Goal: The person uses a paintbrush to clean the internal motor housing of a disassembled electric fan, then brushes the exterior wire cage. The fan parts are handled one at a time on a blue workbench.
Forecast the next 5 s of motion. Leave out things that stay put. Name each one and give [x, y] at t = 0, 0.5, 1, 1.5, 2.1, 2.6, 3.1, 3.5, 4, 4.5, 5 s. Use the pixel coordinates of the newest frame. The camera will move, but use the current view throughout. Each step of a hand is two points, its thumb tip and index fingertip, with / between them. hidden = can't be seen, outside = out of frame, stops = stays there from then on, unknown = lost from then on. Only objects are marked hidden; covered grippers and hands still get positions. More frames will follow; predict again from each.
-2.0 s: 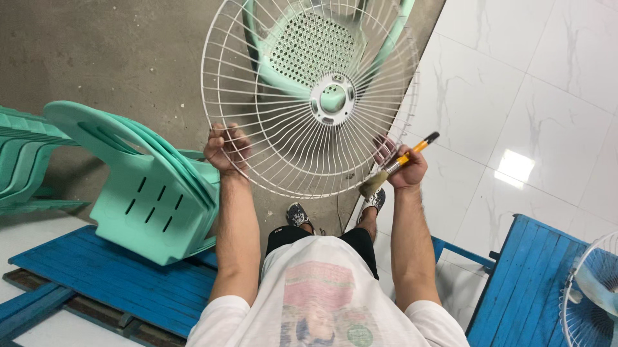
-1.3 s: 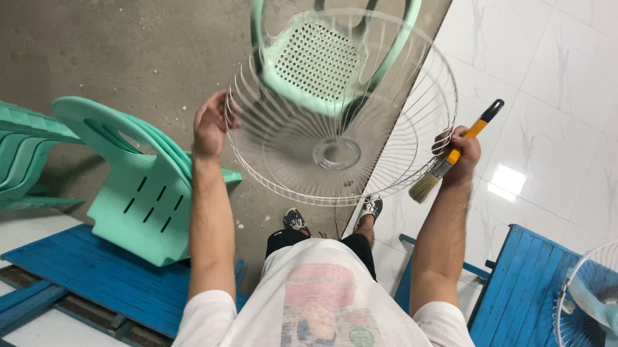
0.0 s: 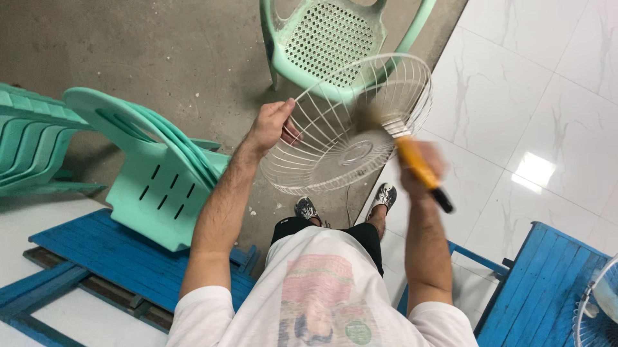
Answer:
white wire fan guard: [348, 127] [354, 116] [359, 107] [353, 100] [356, 105] [353, 111] [351, 116] [343, 117] [347, 108] [341, 81] [357, 82]
yellow-handled paintbrush: [406, 152] [411, 137] [417, 125] [449, 109] [435, 117] [445, 107] [460, 93] [412, 111] [418, 105] [366, 146] [390, 154]
left hand: [291, 100]/[297, 118] [299, 92]/[306, 109] [276, 94]/[281, 112] [267, 104]/[274, 120] [276, 111]/[282, 126] [286, 114]/[294, 131] [303, 123]/[310, 139] [297, 123]/[314, 144] [301, 112]/[317, 133] [299, 86]/[308, 100] [262, 95]/[266, 112]
right hand: [401, 151]/[403, 152] [405, 143]/[407, 141] [406, 130]/[408, 135] [431, 117]/[432, 118] [420, 123]/[421, 127] [423, 115]/[429, 121] [429, 102]/[435, 105] [391, 118]/[397, 115] [394, 114]/[393, 108] [360, 144]/[369, 142] [387, 146]/[389, 148]

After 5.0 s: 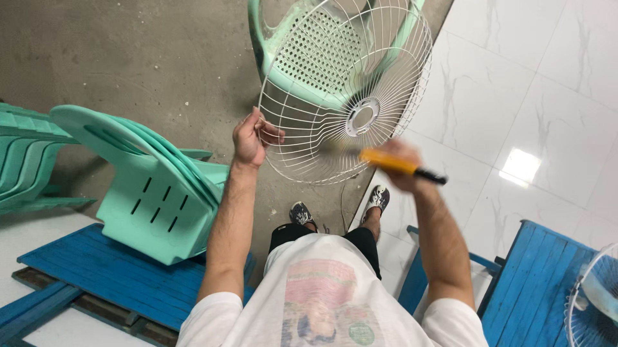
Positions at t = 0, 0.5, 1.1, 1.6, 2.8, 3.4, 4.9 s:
white wire fan guard: [346, 92] [348, 82] [363, 90] [359, 104] [346, 134] [353, 113] [362, 153]
yellow-handled paintbrush: [381, 160] [362, 175] [375, 164] [378, 155] [427, 124] [448, 124] [475, 126]
left hand: [252, 108]/[257, 125] [242, 113]/[249, 132] [259, 119]/[264, 136] [279, 126]/[290, 141] [305, 137]/[308, 151] [267, 131]/[275, 149] [319, 152]/[313, 135]
right hand: [378, 153]/[380, 154] [366, 174]/[361, 162] [372, 161]/[372, 154] [378, 155]/[381, 150] [418, 128]/[427, 118] [445, 123]/[450, 120] [484, 106]/[470, 110]

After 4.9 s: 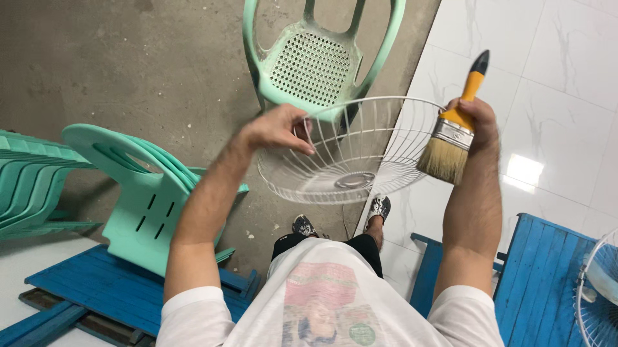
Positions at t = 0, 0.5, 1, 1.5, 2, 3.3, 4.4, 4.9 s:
white wire fan guard: [352, 152] [359, 136] [362, 115] [355, 119] [347, 122] [342, 136] [325, 130] [329, 118]
yellow-handled paintbrush: [458, 120] [468, 132] [401, 175] [426, 155] [482, 129] [377, 178] [373, 146] [351, 177]
left hand: [311, 152]/[304, 137] [323, 157]/[316, 155] [292, 144]/[286, 141] [279, 152]/[272, 148] [274, 160]/[266, 154] [323, 170]/[317, 167] [310, 122]/[321, 134] [301, 118]/[310, 131]
right hand: [463, 101]/[451, 107] [479, 146]/[481, 124] [397, 178]/[404, 169] [417, 157]/[422, 147] [469, 124]/[488, 115] [369, 178]/[371, 163] [355, 159]/[356, 147] [339, 183]/[335, 173]

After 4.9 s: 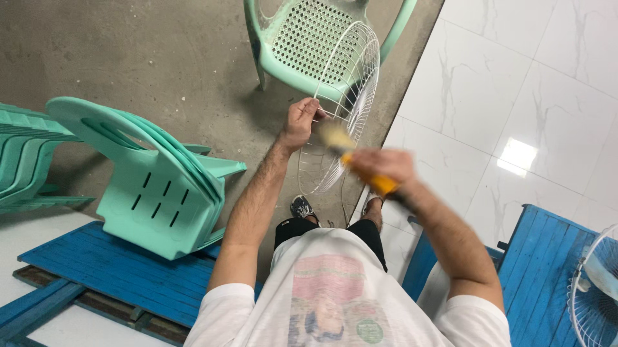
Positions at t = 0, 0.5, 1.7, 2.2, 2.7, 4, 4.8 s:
white wire fan guard: [343, 101] [326, 105] [327, 90] [351, 95] [355, 95] [353, 113] [346, 112]
yellow-handled paintbrush: [367, 169] [340, 208] [347, 199] [384, 179] [380, 172] [453, 105] [372, 190]
left hand: [313, 101]/[321, 114] [307, 78]/[316, 91] [300, 67]/[311, 81] [268, 96]/[280, 109] [272, 104]/[283, 118] [281, 116]/[290, 131] [298, 116]/[305, 131]
right hand: [353, 174]/[350, 164] [343, 201]/[328, 197] [345, 198]/[340, 184] [381, 176]/[382, 165] [382, 168]/[381, 157] [441, 114]/[454, 100] [374, 188]/[371, 178]

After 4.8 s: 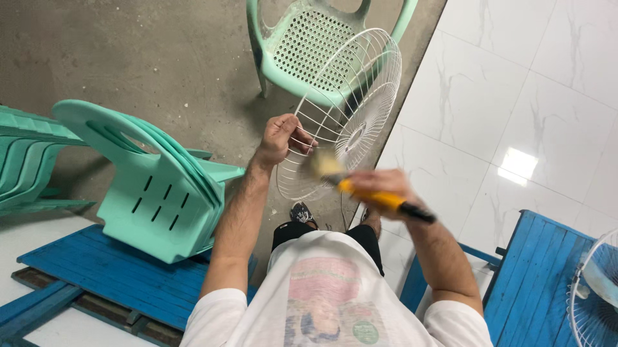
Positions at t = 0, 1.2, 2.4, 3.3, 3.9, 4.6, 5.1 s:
white wire fan guard: [343, 116] [358, 123] [355, 144] [362, 118] [359, 98] stops
yellow-handled paintbrush: [367, 191] [459, 106] [448, 102] [372, 185] [359, 192] [404, 135] [394, 155]
left hand: [295, 119]/[303, 134] [267, 129]/[275, 146] [319, 126]/[306, 137] [290, 104]/[285, 128] [266, 99]/[268, 123] [261, 107]/[265, 129] [270, 112]/[274, 135]
right hand: [369, 189]/[366, 180] [478, 117]/[457, 99] [475, 88]/[452, 86] [380, 191]/[380, 179] [370, 191]/[365, 181] [405, 151]/[412, 136] [394, 161]/[399, 149]

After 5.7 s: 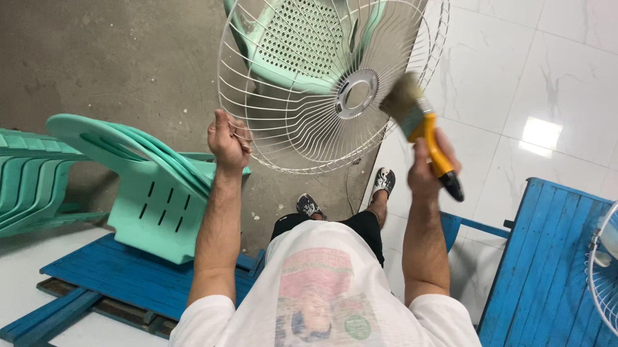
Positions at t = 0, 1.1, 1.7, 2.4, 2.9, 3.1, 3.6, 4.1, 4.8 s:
white wire fan guard: [335, 75] [350, 72] [336, 85] [329, 63] [327, 78] [343, 84] [350, 80] [375, 90] [386, 86]
yellow-handled paintbrush: [425, 133] [379, 148] [439, 122] [399, 152] [471, 127] [353, 158] [332, 162] [334, 144] [377, 34]
left hand: [216, 115]/[230, 134] [243, 106]/[255, 125] [313, 134]/[292, 139] [264, 132]/[244, 112] [290, 161]/[280, 129] [297, 171]/[286, 136] [300, 176]/[288, 135] [311, 183]/[304, 141] [309, 175]/[308, 133]
right hand: [408, 145]/[422, 134] [387, 146]/[387, 140] [442, 100]/[441, 91] [403, 130]/[403, 118] [466, 125]/[464, 119] [372, 156]/[372, 144] [346, 167]/[347, 161] [339, 153]/[333, 143] [376, 50]/[375, 40]

